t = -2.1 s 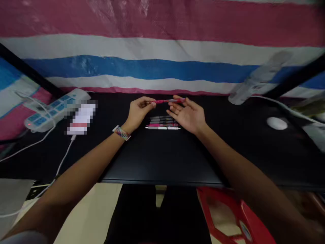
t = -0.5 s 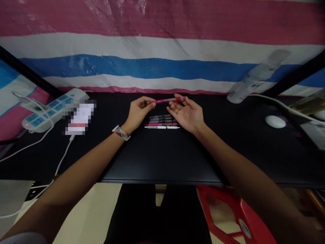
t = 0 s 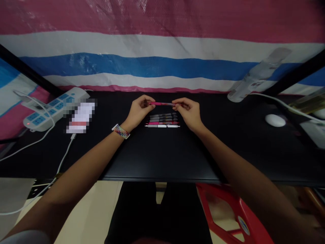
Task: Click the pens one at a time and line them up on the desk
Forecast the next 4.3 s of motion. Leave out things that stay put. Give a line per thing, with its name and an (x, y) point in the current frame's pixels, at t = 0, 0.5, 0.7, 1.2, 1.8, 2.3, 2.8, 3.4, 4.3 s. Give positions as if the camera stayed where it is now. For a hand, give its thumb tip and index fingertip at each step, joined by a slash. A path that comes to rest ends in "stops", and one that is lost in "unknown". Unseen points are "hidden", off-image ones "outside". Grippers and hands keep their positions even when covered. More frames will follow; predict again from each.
pink pen: (164, 104) (164, 111) (165, 112) stops
white pen: (162, 126) (162, 126) (162, 126) (162, 126) (162, 126) (162, 126) (162, 127) (165, 126) (166, 95)
left hand: (155, 106)/(154, 103) (153, 113)/(156, 111) (153, 114)/(156, 113) (153, 111)/(157, 110) (152, 106)/(154, 103) (153, 105)/(157, 107) (152, 116)/(155, 113) (159, 123)/(160, 120) (159, 93)/(157, 97)
right hand: (174, 104)/(172, 104) (172, 111)/(167, 113) (172, 113)/(166, 114) (173, 114)/(167, 115) (177, 111)/(175, 103) (172, 113)/(168, 107) (166, 129)/(164, 132) (169, 127)/(167, 128) (172, 93)/(175, 93)

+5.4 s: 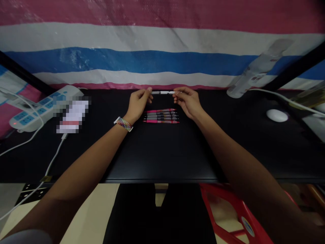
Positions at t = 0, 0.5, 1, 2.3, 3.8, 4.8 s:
left hand: (153, 88)/(150, 95) (152, 86)/(149, 97) (148, 94)/(148, 90) (146, 94)/(146, 91) (152, 92)/(153, 89) (154, 93)/(154, 92)
right hand: (172, 91)/(174, 91) (173, 92)/(175, 91) (178, 94)/(178, 90) (184, 93)/(184, 90) (175, 95)/(174, 92) (180, 87)/(175, 88)

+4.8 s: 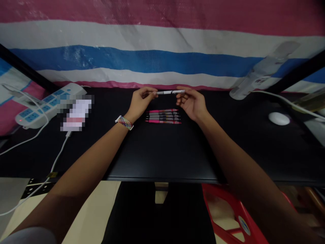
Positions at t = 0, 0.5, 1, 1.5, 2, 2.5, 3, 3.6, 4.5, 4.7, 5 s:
right hand: (184, 87)/(178, 88) (188, 80)/(178, 84) (189, 83)/(180, 84) (190, 84)/(181, 82) (190, 83)/(180, 82) (189, 84)/(182, 85) (189, 85)/(182, 82) (188, 84)/(179, 83) (189, 83)/(180, 86) stops

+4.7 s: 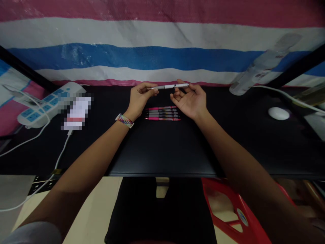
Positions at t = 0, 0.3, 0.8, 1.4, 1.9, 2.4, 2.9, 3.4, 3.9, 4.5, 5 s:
white pen: (170, 86) (170, 85) (164, 100) (163, 105) stops
left hand: (159, 87)/(155, 87) (159, 87)/(155, 86) (157, 100)/(157, 100) (155, 104)/(156, 105) (152, 91)/(153, 95) (153, 94)/(155, 98) (153, 96)/(155, 99) (153, 94)/(154, 99) (150, 93)/(152, 99) stops
right hand: (187, 79)/(180, 82) (189, 77)/(179, 80) (173, 99)/(169, 99) (171, 105)/(169, 106) (177, 95)/(173, 94) (173, 97)/(170, 95) (173, 101)/(168, 99) (169, 104)/(164, 101) (167, 107)/(162, 103) (159, 120)/(156, 123) (159, 122)/(155, 124)

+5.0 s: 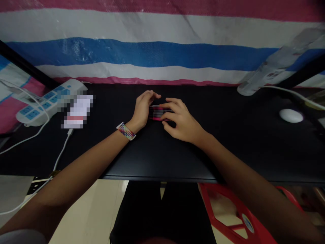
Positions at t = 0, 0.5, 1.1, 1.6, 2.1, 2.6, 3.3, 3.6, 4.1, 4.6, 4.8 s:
pink pen: (164, 119) (164, 125) (168, 108) (169, 96) (167, 95) (167, 95) (168, 94) (168, 91) stops
left hand: (152, 90)/(156, 97) (152, 91)/(156, 97) (163, 92)/(167, 101) (161, 94)/(161, 96) (162, 93)/(158, 96) (162, 91)/(157, 95) (161, 92)/(156, 95) (157, 89)/(153, 94) (152, 91)/(149, 88) stops
right hand: (163, 123)/(159, 125) (162, 127)/(161, 127) (169, 110)/(165, 110) (180, 96)/(178, 97) (178, 96)/(178, 94) (180, 94)/(179, 93) (182, 93)/(181, 92) (185, 92)/(184, 91) (190, 91)/(189, 89) stops

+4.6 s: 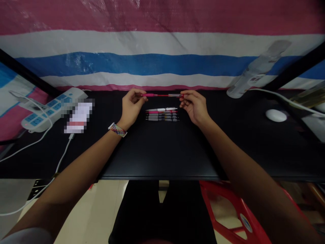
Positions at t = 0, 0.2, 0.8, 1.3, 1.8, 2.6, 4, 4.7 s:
pink pen: (162, 95) (162, 95) (163, 102) (162, 101) (162, 101) (162, 101) (165, 98) (163, 96)
left hand: (147, 97)/(145, 93) (146, 97)/(144, 94) (156, 100)/(154, 109) (157, 101)/(155, 98) (158, 103)/(153, 92) (155, 103)/(155, 101) (158, 100)/(156, 100) (155, 96)/(153, 96)
right hand: (182, 96)/(182, 93) (182, 97)/(182, 94) (173, 103)/(173, 100) (174, 102)/(174, 99) (173, 102)/(174, 99) (175, 102)/(174, 101) (182, 87)/(167, 93) (180, 93)/(172, 94)

